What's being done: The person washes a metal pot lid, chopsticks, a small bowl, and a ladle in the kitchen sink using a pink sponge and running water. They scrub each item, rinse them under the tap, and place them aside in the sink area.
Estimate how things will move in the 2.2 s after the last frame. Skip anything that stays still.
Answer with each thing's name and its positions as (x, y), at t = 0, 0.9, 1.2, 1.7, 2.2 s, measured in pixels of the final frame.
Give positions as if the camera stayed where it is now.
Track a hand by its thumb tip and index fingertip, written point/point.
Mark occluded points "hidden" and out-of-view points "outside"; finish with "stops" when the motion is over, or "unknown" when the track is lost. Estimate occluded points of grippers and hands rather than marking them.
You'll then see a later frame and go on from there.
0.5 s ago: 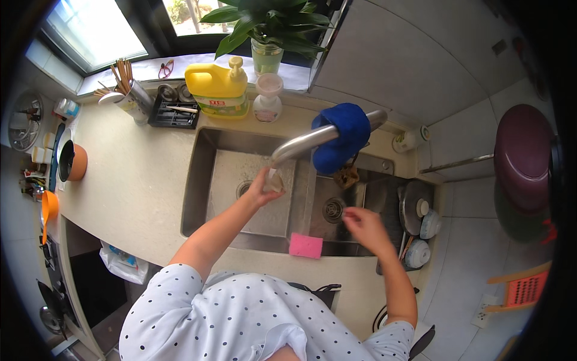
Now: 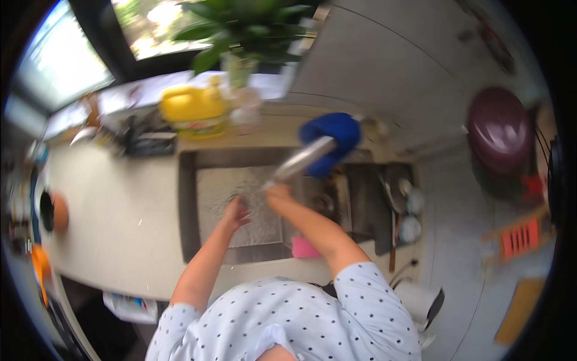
small bowl: (273, 189) (388, 223) (387, 229) (383, 233) (379, 237)
left hand: (240, 196)/(241, 199) (233, 191)/(234, 188) (236, 196)/(237, 193) (235, 256)/(237, 251) (201, 268)/(204, 264)
right hand: (269, 193)/(268, 192) (387, 228)/(391, 224) (377, 238)/(381, 229) (330, 128)/(330, 129) (316, 250)/(311, 230)

